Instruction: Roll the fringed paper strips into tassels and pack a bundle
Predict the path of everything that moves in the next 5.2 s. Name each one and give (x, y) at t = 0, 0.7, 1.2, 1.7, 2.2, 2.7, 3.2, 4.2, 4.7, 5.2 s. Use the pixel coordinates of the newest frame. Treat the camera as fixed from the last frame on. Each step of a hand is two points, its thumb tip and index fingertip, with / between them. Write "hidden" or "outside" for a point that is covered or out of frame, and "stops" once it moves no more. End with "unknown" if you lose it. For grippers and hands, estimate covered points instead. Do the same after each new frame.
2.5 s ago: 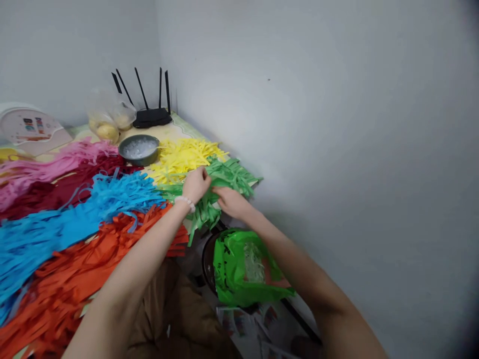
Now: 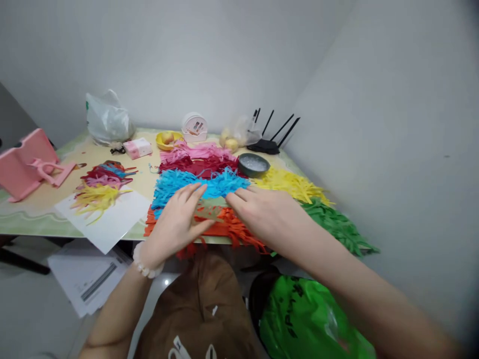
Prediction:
green fringed paper sheet: (212, 207) (223, 225) (229, 229) (229, 225) (230, 224) (234, 226) stops
left hand: (207, 216)/(211, 195) (187, 222)/(212, 214) (215, 217)/(220, 223) (209, 216)/(215, 212) (199, 224)/(209, 216) (221, 223)/(209, 231) (219, 219)/(211, 227) (221, 224)/(214, 228) (214, 233)/(216, 238) (219, 225)/(214, 228)
right hand: (237, 207)/(232, 212) (248, 217)/(233, 213) (241, 227)/(235, 205) (252, 220)/(244, 217) (273, 230)/(246, 229) (259, 239)/(240, 217) (252, 226)/(260, 236) (253, 230)/(254, 233) (263, 235)/(254, 241) (254, 230)/(255, 234)

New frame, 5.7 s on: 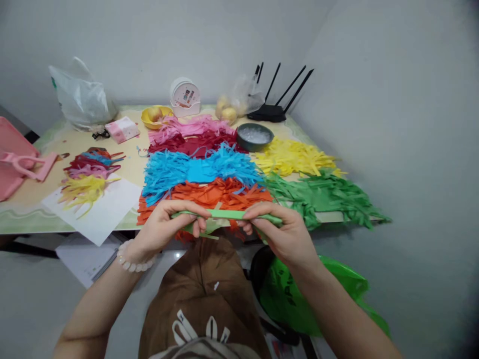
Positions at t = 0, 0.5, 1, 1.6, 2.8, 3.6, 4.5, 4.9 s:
green fringed paper sheet: (226, 214) (222, 216) (221, 212) (222, 230) (207, 204) (203, 200) (180, 233) (182, 244)
left hand: (201, 214)/(210, 217) (201, 218)/(203, 218) (202, 216)/(212, 213) (216, 232)/(222, 232) (185, 214)/(193, 208) (201, 193)/(200, 201) (194, 213)/(197, 215) (192, 220)/(192, 216)
right hand: (247, 217)/(243, 219) (242, 216)/(239, 214) (240, 217)/(234, 217) (244, 236)/(226, 243) (226, 170)/(218, 172) (243, 127)/(242, 129) (194, 212)/(197, 209) (192, 218)/(195, 216)

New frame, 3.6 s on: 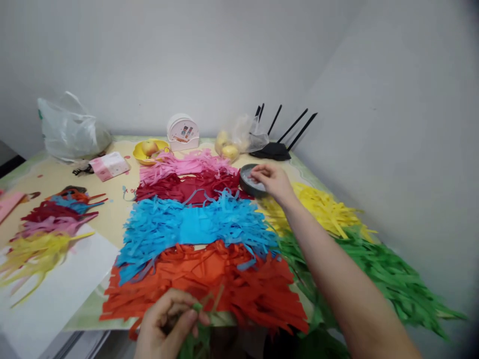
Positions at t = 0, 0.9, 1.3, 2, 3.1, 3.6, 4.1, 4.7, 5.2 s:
green fringed paper sheet: (196, 329) outside outside outside outside (22, 239) (37, 243) stops
orange fringed paper sheet: (201, 277) (201, 277) (201, 277) (201, 277) (201, 277) (201, 277) (201, 277) (215, 289) (216, 291)
left hand: (194, 301)/(193, 305) outside outside outside (19, 274)/(25, 268) (71, 233)/(75, 227) (207, 330)/(206, 323) (205, 304)/(205, 301) (207, 309)/(205, 305)
right hand: (250, 176)/(249, 177) outside outside outside outside (228, 319)/(223, 313) (233, 305)/(229, 306) (236, 304)/(234, 307) (236, 305)/(235, 308)

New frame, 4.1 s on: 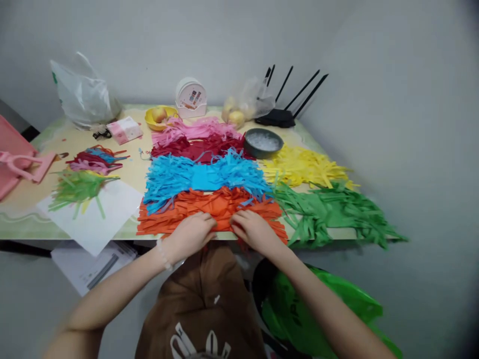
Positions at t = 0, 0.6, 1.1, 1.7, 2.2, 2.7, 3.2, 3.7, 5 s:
orange fringed paper sheet: (213, 210) (223, 216) (224, 217) (226, 216) (228, 215) (227, 210) (176, 198) (63, 180) (225, 251)
left hand: (215, 234)/(214, 233) (213, 225)/(213, 225) (215, 227)/(213, 226) (227, 226)/(219, 223) (221, 222)/(219, 224) (212, 209)/(212, 210) (132, 191)/(131, 192) (137, 208)/(131, 211) (203, 232)/(198, 218)
right hand: (234, 225)/(231, 227) (236, 226)/(234, 227) (236, 227)/(235, 228) (236, 226)/(235, 227) (235, 226)/(235, 227) (215, 244)/(206, 229) (224, 215)/(220, 198) (229, 229)/(227, 219) (256, 231)/(240, 231)

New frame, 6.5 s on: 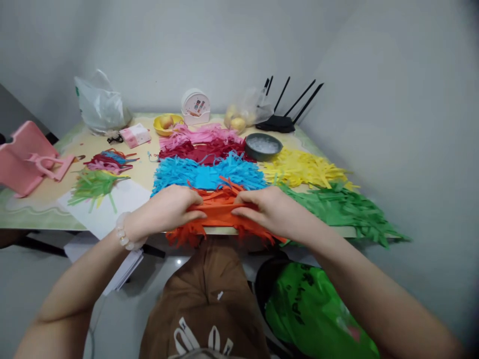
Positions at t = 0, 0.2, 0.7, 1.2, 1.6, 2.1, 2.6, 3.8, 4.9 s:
left hand: (200, 215)/(188, 218) (190, 216)/(192, 202) (209, 208)/(206, 213) (202, 209)/(195, 216) (210, 208)/(208, 199) (208, 209)/(207, 209) (206, 211)/(207, 208) (204, 216)/(210, 221) (209, 214)/(220, 207)
right hand: (234, 209)/(240, 216) (242, 209)/(245, 217) (240, 209)/(243, 212) (250, 215)/(241, 221) (238, 213)/(238, 205) (239, 211)/(238, 210) (239, 212)/(237, 213) (242, 223)/(227, 229) (215, 209)/(209, 209)

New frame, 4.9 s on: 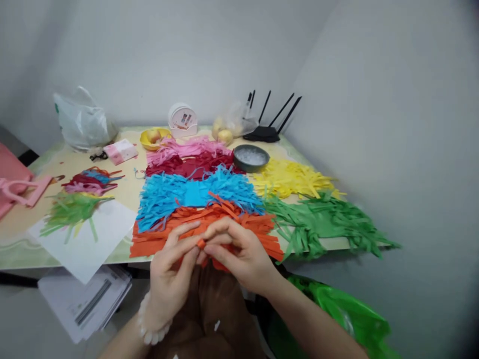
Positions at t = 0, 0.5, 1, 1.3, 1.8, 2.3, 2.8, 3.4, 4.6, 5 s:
orange fringed paper sheet: (205, 246) (189, 235) (187, 240) (186, 242) (181, 283) (181, 295) (185, 289) (193, 287) (170, 300) (6, 239)
left hand: (197, 248)/(209, 241) (161, 234)/(175, 244) unknown
right hand: (203, 247)/(197, 245) (244, 147)/(242, 149) (240, 148)/(241, 151) (217, 183)/(217, 188) (190, 249)/(192, 248) (188, 253)/(191, 254) (190, 252)/(193, 252) (191, 254)/(194, 254) (175, 249)/(177, 251) (183, 245)/(182, 249)

